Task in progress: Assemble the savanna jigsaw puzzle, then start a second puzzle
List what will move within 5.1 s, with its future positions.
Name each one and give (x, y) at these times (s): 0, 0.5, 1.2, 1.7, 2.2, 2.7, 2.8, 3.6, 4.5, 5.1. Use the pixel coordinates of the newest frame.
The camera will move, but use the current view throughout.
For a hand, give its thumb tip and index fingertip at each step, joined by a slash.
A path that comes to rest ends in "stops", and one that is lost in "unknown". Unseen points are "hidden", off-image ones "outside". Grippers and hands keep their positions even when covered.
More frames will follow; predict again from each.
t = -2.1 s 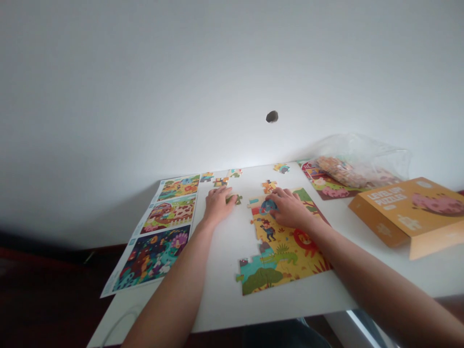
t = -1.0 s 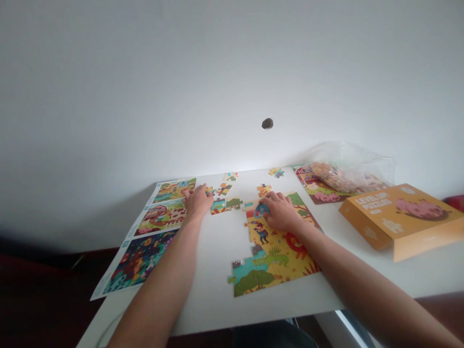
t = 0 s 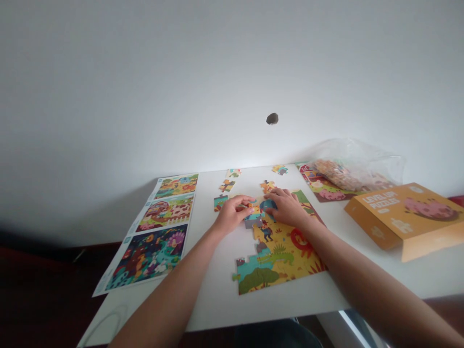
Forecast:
yellow, teal and grey hippo-body puzzle piece: (253, 218) (249, 222) (248, 227) (248, 232) (247, 236) (248, 237) (247, 237) (247, 237) (236, 235) (231, 237)
left hand: (254, 209)/(255, 202) (251, 208)/(251, 208) (247, 212)/(249, 215) (246, 215)/(248, 218) (252, 234)/(254, 227) (254, 237)/(256, 231) (255, 237)/(256, 230) (254, 234)/(250, 225) (243, 223)/(242, 225) (239, 226)/(239, 226)
right hand: (268, 209)/(265, 198) (266, 206)/(261, 198) (256, 220)/(252, 217) (262, 214)/(253, 213) (260, 216)/(254, 214) (260, 216)/(254, 214) (260, 216)/(254, 215) (260, 217)/(254, 215) (260, 221)/(255, 213) (260, 221)/(256, 211)

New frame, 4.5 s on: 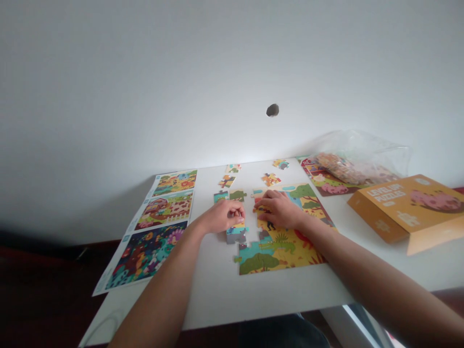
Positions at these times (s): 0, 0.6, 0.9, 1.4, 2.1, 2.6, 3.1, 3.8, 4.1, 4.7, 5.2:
yellow, teal and grey hippo-body puzzle piece: (236, 231) (232, 233) (231, 231) (231, 231) (230, 231) (230, 220) (228, 215) (229, 214) (224, 214) (226, 216) (229, 214)
yellow, teal and grey hippo-head puzzle piece: (281, 163) (281, 163) (281, 163) (281, 163) (281, 164) (285, 175) (288, 175) (255, 221) (254, 223) (249, 229) (249, 231)
left hand: (243, 219)/(243, 221) (240, 221)/(239, 222) (235, 205)/(235, 208) (235, 206)/(235, 195) (241, 224)/(246, 200) (238, 211)/(244, 201) (233, 208)/(245, 203) (235, 208)/(244, 204) (227, 197)/(226, 199) (230, 205)/(233, 207) (241, 212)/(242, 213)
right hand: (261, 216)/(256, 208) (261, 216)/(256, 206) (261, 215)/(257, 207) (263, 209)/(259, 200) (281, 178)/(283, 171) (282, 175)/(285, 170) (283, 176)/(293, 164) (254, 208)/(251, 203) (253, 211)/(252, 207) (247, 220)/(247, 214) (250, 220)/(247, 215)

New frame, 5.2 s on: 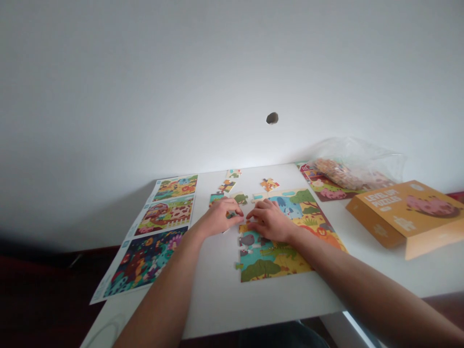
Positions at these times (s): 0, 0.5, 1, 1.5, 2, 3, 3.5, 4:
yellow, teal and grey hippo-body puzzle piece: (230, 219) (237, 220) (240, 222) (237, 218) (235, 216) (236, 217) (238, 218) (241, 220)
left hand: (242, 217)/(242, 218) (248, 231)/(252, 225) (250, 235)/(252, 228) (244, 224)/(247, 222) (247, 218)/(247, 219) (249, 222)/(248, 223) (248, 223)/(248, 224) (250, 229)/(248, 224)
right hand: (250, 226)/(248, 220) (254, 220)/(254, 207) (261, 221)/(253, 217) (256, 247)/(247, 222) (254, 241)/(250, 218) (269, 191)/(272, 199) (269, 192)/(271, 199) (257, 219)/(253, 204)

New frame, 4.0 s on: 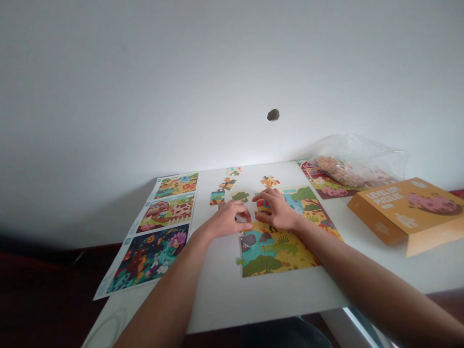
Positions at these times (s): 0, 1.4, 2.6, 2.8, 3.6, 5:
yellow, teal and grey hippo-body puzzle piece: (241, 217) (244, 219) (229, 224) (229, 223) (229, 223) (232, 213)
left hand: (251, 226)/(249, 222) (251, 230)/(247, 222) (240, 213)/(237, 214) (240, 213)/(238, 214) (235, 215)/(231, 213) (239, 215)/(238, 215)
right hand: (258, 216)/(254, 202) (258, 226)/(250, 215) (256, 224)/(255, 212) stops

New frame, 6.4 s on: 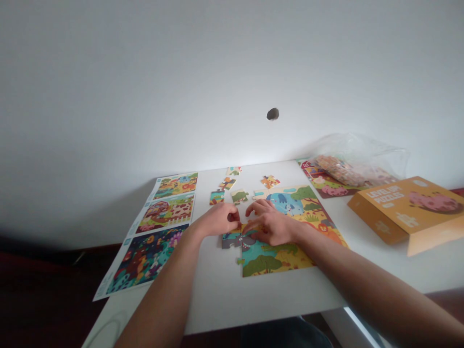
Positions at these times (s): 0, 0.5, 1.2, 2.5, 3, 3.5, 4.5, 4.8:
teal corner puzzle piece with red leaves: (217, 197) (217, 197) (217, 197) hidden (217, 196) (218, 196) (247, 210) (249, 205)
left hand: (237, 224)/(237, 224) (241, 213)/(234, 219) (248, 218)/(239, 225) (231, 200)/(227, 208) (219, 199)/(215, 190) (223, 200)/(216, 189) (248, 203)/(246, 193) (242, 197)/(244, 195)
right hand: (253, 238)/(245, 236) (253, 239)/(240, 230) (255, 240)/(242, 235) (250, 241)/(239, 216) (251, 241)/(242, 227) (264, 235)/(254, 213) (253, 222)/(248, 199) (255, 215)/(252, 195)

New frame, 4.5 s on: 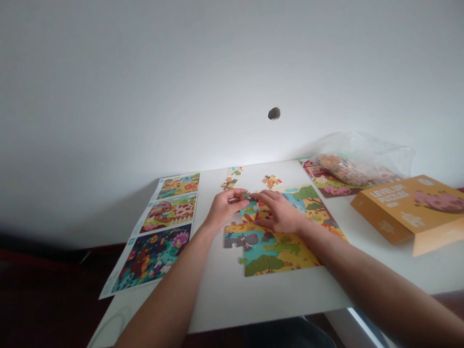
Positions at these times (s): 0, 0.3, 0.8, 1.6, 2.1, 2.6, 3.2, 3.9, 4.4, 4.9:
teal corner puzzle piece with red leaves: (249, 210) (251, 205) (252, 202) (243, 247) (234, 265) stops
left hand: (250, 203)/(248, 192) (245, 197)/(246, 195) (244, 198)/(246, 193) (240, 195)/(243, 203) (240, 196)/(251, 202) (242, 196)/(252, 198) (243, 197)/(253, 197) (245, 197)/(254, 198) (245, 198)/(254, 198) (235, 194)/(238, 194)
right hand: (255, 222)/(250, 198) (257, 215)/(254, 194) (257, 213)/(255, 192) (250, 260)/(245, 230) (246, 283)/(239, 247) (244, 281)/(237, 259) (246, 276)/(234, 253) (258, 270)/(238, 268) (262, 264)/(236, 258) (267, 220)/(256, 219)

